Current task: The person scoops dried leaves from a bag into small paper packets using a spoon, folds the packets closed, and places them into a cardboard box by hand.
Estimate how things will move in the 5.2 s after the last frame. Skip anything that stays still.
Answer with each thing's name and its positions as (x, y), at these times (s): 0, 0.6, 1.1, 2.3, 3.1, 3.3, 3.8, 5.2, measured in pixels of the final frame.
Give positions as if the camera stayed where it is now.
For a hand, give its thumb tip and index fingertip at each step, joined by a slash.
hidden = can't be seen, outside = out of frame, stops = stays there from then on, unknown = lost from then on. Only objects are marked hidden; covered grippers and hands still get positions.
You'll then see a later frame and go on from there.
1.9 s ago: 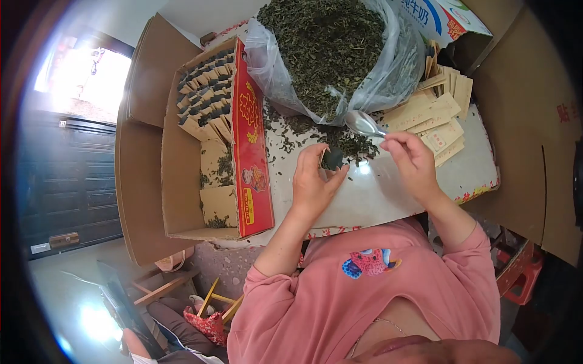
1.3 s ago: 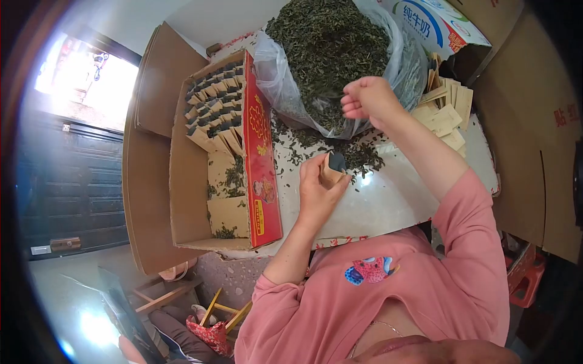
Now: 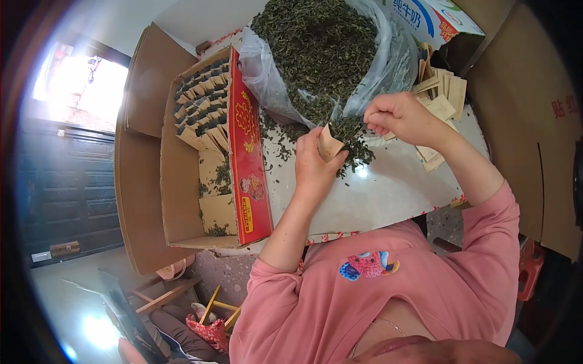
metal spoon: (352, 128) (342, 130) (343, 84) (353, 122) (351, 124) (346, 135) (348, 143) (377, 163)
small brown paper packet: (330, 145) (332, 148) (330, 147) (336, 145) (336, 147) (339, 147) (338, 153) (192, 150)
left hand: (343, 154)/(320, 129) (344, 158)/(321, 135) (343, 157)/(319, 136) (351, 153)/(327, 133) (352, 155)/(330, 134) (353, 156)/(330, 133) (352, 161)/(330, 137) (211, 155)/(196, 147)
right hand: (369, 118)/(368, 121) (373, 143)/(368, 138) (353, 72)/(354, 72) (381, 126)/(375, 124) (387, 140)/(377, 131) (378, 155)/(369, 145) (385, 154)/(372, 148) (400, 170)/(396, 170)

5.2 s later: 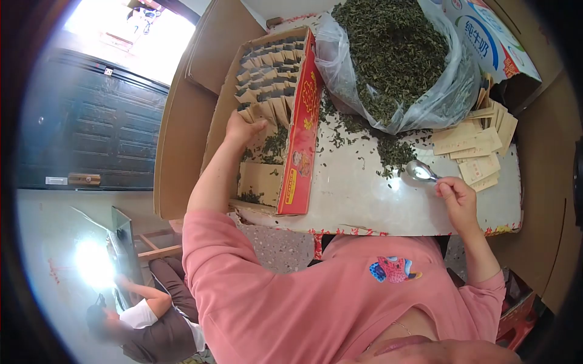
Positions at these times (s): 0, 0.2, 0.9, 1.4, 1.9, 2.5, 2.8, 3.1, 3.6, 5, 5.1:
metal spoon: (424, 173) (420, 175) (421, 178) (421, 180) (424, 180) (429, 183) (432, 185) (431, 184) hidden (428, 120) (431, 101)
small brown paper packet: hidden hidden hidden hidden hidden (490, 115) (491, 112) (503, 120) (426, 167) (384, 159) (385, 157)
left hand: (264, 124)/(251, 113) (268, 117)/(254, 107) (431, 200)/(450, 196) (510, 312)/(522, 323) (544, 304)/(542, 316) (478, 124)/(479, 121) (477, 126)/(478, 124) (485, 130)/(483, 128) (418, 180)/(415, 179) (396, 169)/(382, 143) (396, 168)/(383, 144)
right hand: (443, 186)/(439, 184) (439, 188)/(435, 186) (436, 193)/(433, 189) (438, 197)/(435, 193) (438, 197)/(436, 192) (439, 197)/(437, 192) (438, 197)/(435, 192) (439, 196)/(436, 191) (448, 183)/(442, 173) (451, 138)/(448, 136) (448, 116)/(448, 113)

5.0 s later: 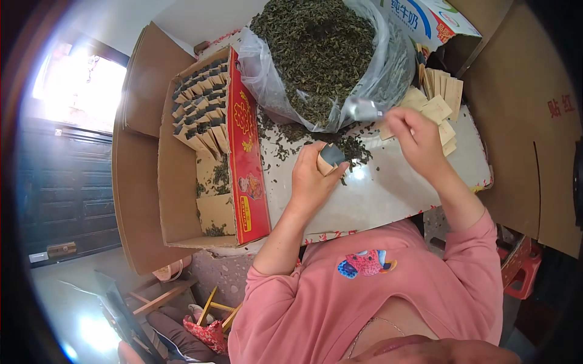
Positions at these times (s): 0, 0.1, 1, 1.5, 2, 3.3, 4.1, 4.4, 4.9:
metal spoon: (364, 110) (363, 90) (330, 84) (351, 98) (357, 125) (325, 90) (333, 84) (345, 98) (353, 126)
small brown paper packet: (330, 160) (330, 158) (323, 146) (331, 137) (338, 140) (334, 144) (330, 141) (331, 141) (338, 145)
left hand: (345, 166)/(324, 145) (344, 166)/(325, 146) (341, 155)/(319, 134) (348, 147)/(325, 131) (357, 150)/(330, 131) (346, 152)/(323, 133) (350, 150)/(325, 133) (350, 150)/(326, 133) (355, 151)/(331, 136)
right hand: (392, 122)/(389, 120) (384, 100)/(384, 97) (342, 74)/(340, 78) (372, 98)/(366, 100) (382, 133)/(378, 129) (342, 78)/(340, 83) (350, 77)/(346, 81) (368, 95)/(362, 98) (373, 123)/(372, 124)

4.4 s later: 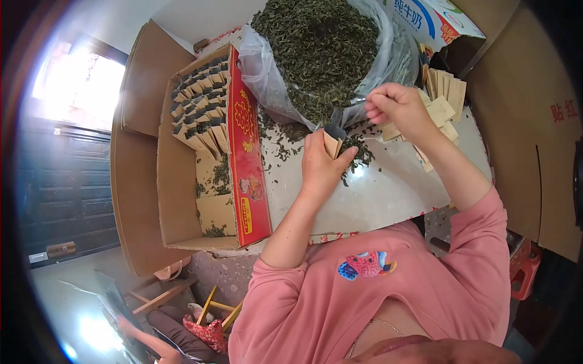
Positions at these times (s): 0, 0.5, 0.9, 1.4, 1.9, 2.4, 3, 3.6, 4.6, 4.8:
metal spoon: (348, 98) (357, 128) (351, 133) (351, 142) (389, 159) (354, 146) (374, 133) (369, 136) (375, 166) (375, 167)
small brown paper packet: (333, 142) (341, 146) (343, 148) (342, 152) (324, 158) (340, 154) (342, 152) (340, 151) (184, 148) (187, 148)
left hand: (353, 152)/(328, 133) (358, 152)/(334, 137) (355, 159)/(335, 134) (350, 160)/(335, 132) (339, 169)/(321, 142) (350, 165)/(334, 138) (351, 164)/(332, 135) (350, 164)/(329, 134) (200, 152)/(183, 149) (199, 155)/(187, 150)
right hand: (372, 95)/(366, 99) (377, 124)/(376, 125) (379, 156)/(372, 147) (382, 168)/(376, 159) (406, 155)/(404, 154) (376, 152)/(373, 152) (400, 143)/(392, 137) (406, 154)/(400, 148) (400, 175)/(396, 174) (399, 176)/(395, 174)

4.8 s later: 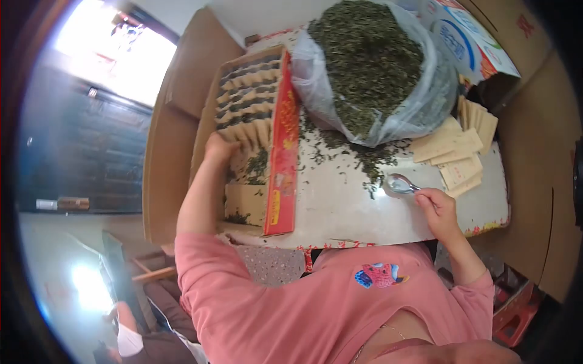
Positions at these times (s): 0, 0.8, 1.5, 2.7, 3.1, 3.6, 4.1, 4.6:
metal spoon: (402, 185) (413, 202) (416, 202) (416, 164) (415, 165) (411, 172) (404, 168) (385, 140)
small brown paper packet: hidden (442, 140) (440, 160) (386, 169) (386, 168) (389, 171) (394, 168) (365, 159)
left hand: (237, 144)/(226, 136) (436, 167)/(437, 142) (432, 174)/(437, 141) (381, 181)/(381, 153) (376, 182)/(377, 153) (380, 182)/(381, 154) (388, 181)/(386, 153) (368, 172)/(360, 147)
right hand: (422, 197)/(419, 194) (424, 212)/(422, 207) (426, 211)/(423, 208) (439, 189)/(434, 180) (435, 188)/(435, 182) (432, 194)/(427, 186) (415, 163)/(414, 167) (419, 129)/(414, 135)

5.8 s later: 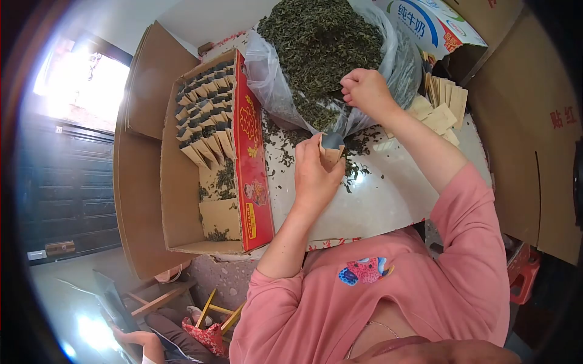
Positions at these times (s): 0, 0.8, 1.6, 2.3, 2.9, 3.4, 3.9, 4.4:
metal spoon: (334, 92) (358, 115) (349, 131) (329, 91) (345, 96) (358, 130) (354, 140) (351, 148)
small brown paper packet: (332, 150) (335, 143) (338, 150) (336, 150) (336, 149) (342, 153) (342, 157) (338, 164)
left hand: (340, 161)/(320, 134) (341, 158)/(321, 126) (344, 161)/(325, 131) (343, 164)/(323, 134) (345, 162)/(323, 133) (352, 166)/(327, 134) (353, 166)/(331, 136) (350, 169)/(334, 142)
right hand: (342, 81)/(343, 86) (380, 104)/(376, 110) (380, 144)/(374, 141) (338, 82)/(337, 87) (369, 89)/(364, 92) (383, 127)/(379, 129) (388, 160)/(379, 150) (390, 170)/(379, 159)

